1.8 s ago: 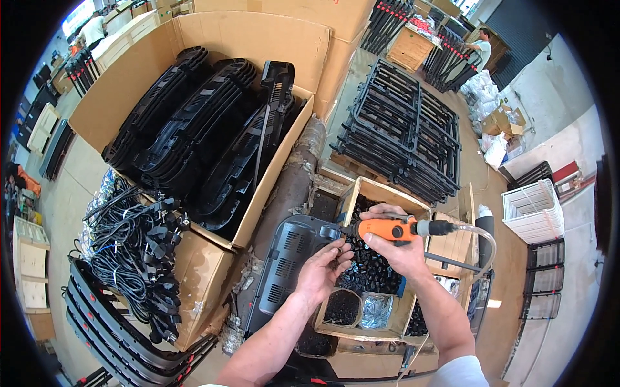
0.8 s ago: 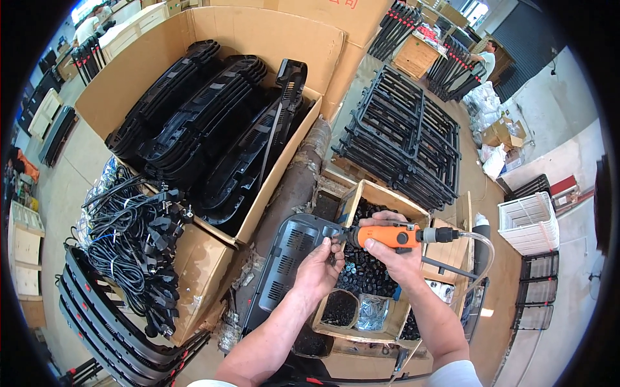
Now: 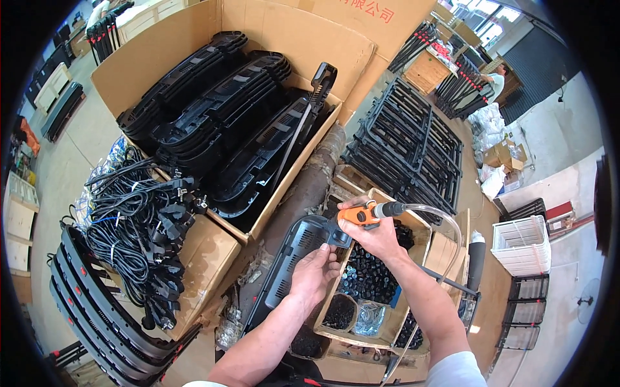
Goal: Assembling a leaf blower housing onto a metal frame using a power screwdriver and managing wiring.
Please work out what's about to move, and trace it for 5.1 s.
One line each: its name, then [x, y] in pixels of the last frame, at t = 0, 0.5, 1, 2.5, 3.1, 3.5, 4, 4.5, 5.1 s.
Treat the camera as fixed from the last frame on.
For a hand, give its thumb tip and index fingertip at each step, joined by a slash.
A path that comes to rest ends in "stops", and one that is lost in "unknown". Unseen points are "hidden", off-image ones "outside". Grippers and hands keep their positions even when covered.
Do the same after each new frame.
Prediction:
orange pneumatic screwdriver: [362, 214] [364, 210] [367, 236] [331, 206] [312, 219] [389, 296] [442, 360] [424, 337] [422, 332]
left hand: [324, 245]/[333, 249] [316, 243]/[326, 245] [304, 237]/[314, 237] [319, 227]/[321, 201] [247, 296]/[256, 296] [284, 334]/[294, 337] [323, 337]/[320, 337] [354, 261]/[353, 247] [360, 259]/[357, 250]
right hand: [342, 223]/[346, 209] [343, 220]/[349, 201] [341, 247]/[348, 217] [294, 235]/[298, 216] [296, 233]/[298, 212] [357, 294]/[373, 264] [423, 356]/[439, 337] [409, 336]/[418, 323] [409, 330]/[416, 318]

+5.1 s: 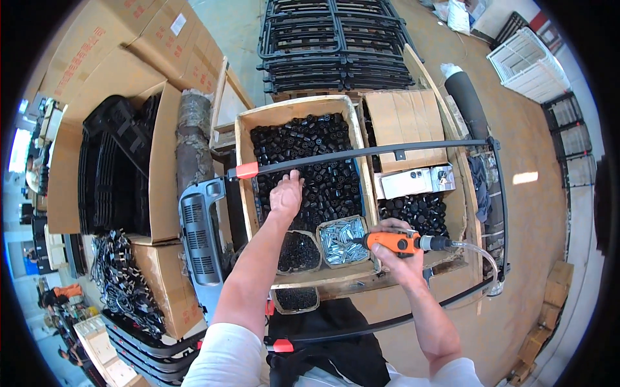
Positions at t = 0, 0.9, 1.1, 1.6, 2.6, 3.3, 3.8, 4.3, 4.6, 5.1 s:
orange pneumatic screwdriver: [396, 243] [341, 196] stops
silver bolt: hidden hidden hidden hidden [240, 299] [201, 295] [207, 302] [221, 307] hidden hidden
left hand: [300, 181]/[292, 175] [274, 279]/[280, 271] [272, 290]/[279, 285] [275, 291]/[286, 285] [241, 295]/[255, 296] [228, 341]/[232, 329] [218, 325]/[224, 313] [222, 311]/[234, 304] [215, 293]/[229, 291] [202, 291]/[221, 283]
right hand: [373, 247]/[382, 224] [336, 238]/[337, 227] [340, 237]/[343, 233] [342, 231]/[344, 224] [247, 304]/[245, 294] [214, 310]/[206, 301] [213, 307]/[210, 301] [221, 305]/[220, 301] [216, 301]/[210, 292] [189, 233]/[185, 222]

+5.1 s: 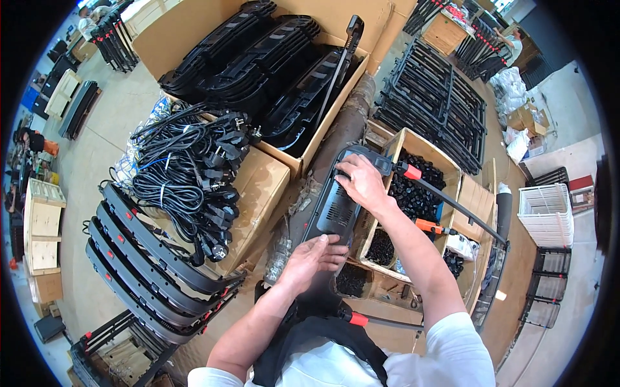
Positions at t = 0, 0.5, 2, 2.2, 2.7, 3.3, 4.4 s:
orange pneumatic screwdriver: [429, 226] [429, 226] [429, 226] [429, 226] [429, 226] [414, 210] [433, 235]
left hand: [325, 236]/[337, 238] [335, 244]/[343, 245] [372, 232]/[382, 236] [375, 233]/[383, 235] [373, 233]/[381, 235] [379, 241]/[381, 246] [364, 210]/[373, 216]
right hand: [340, 179]/[340, 169] [347, 185]/[342, 170] [411, 237]/[408, 236] [384, 250]/[382, 247] [388, 246]/[389, 241] [401, 210]/[410, 206] [416, 236]/[425, 216]

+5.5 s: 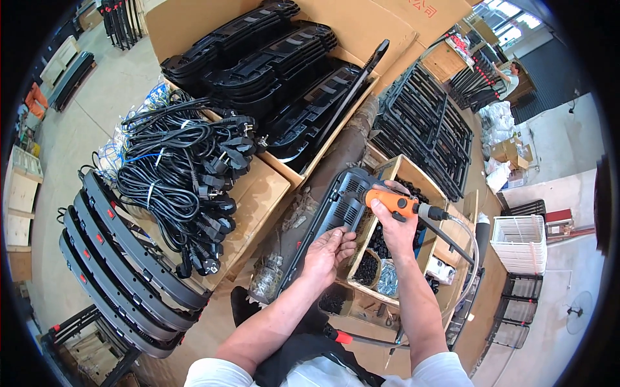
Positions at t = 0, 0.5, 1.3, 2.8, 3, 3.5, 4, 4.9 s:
orange pneumatic screwdriver: [392, 202] [378, 181] [398, 226] [367, 193] [371, 196] [383, 297] [379, 306] [357, 302]
left hand: [338, 230]/[346, 230] [335, 228]/[344, 229] [329, 214]/[338, 216] [340, 270]/[350, 273] [336, 275]/[347, 276] [307, 271]/[319, 269] [310, 278]/[316, 276] [306, 277]/[318, 275]
right hand: [375, 202]/[388, 184] [360, 188]/[369, 171] [379, 230]/[389, 204] [348, 202]/[355, 188] [354, 205]/[363, 185] [363, 304]/[376, 274] [358, 313]/[373, 285] [337, 306]/[352, 280]

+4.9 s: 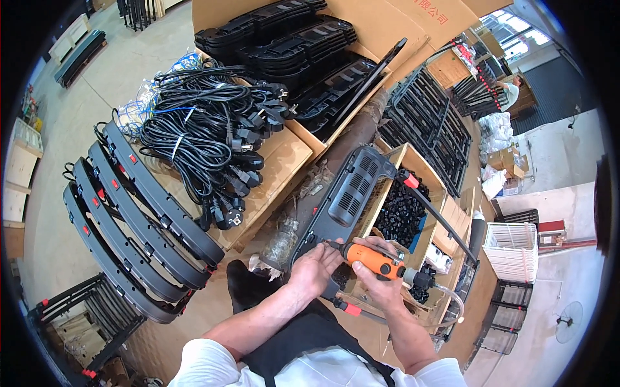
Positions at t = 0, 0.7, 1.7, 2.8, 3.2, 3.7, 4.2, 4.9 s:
orange pneumatic screwdriver: [374, 260] [361, 244] hidden [349, 264] [392, 344] [358, 294] [377, 301] hidden
black metal frame with vented plastic housing: [341, 215] [341, 215] [341, 215] [341, 215] [341, 215] [341, 215] [324, 212] [336, 192]
left hand: [319, 244]/[331, 243] [318, 254]/[326, 255] [306, 246]/[317, 249] [307, 254]/[318, 252] [301, 251]/[310, 248] [297, 278]/[302, 282] [318, 283]/[319, 283] [323, 282]/[330, 281]
right hand: [355, 265]/[368, 240] [341, 249]/[352, 225] unknown

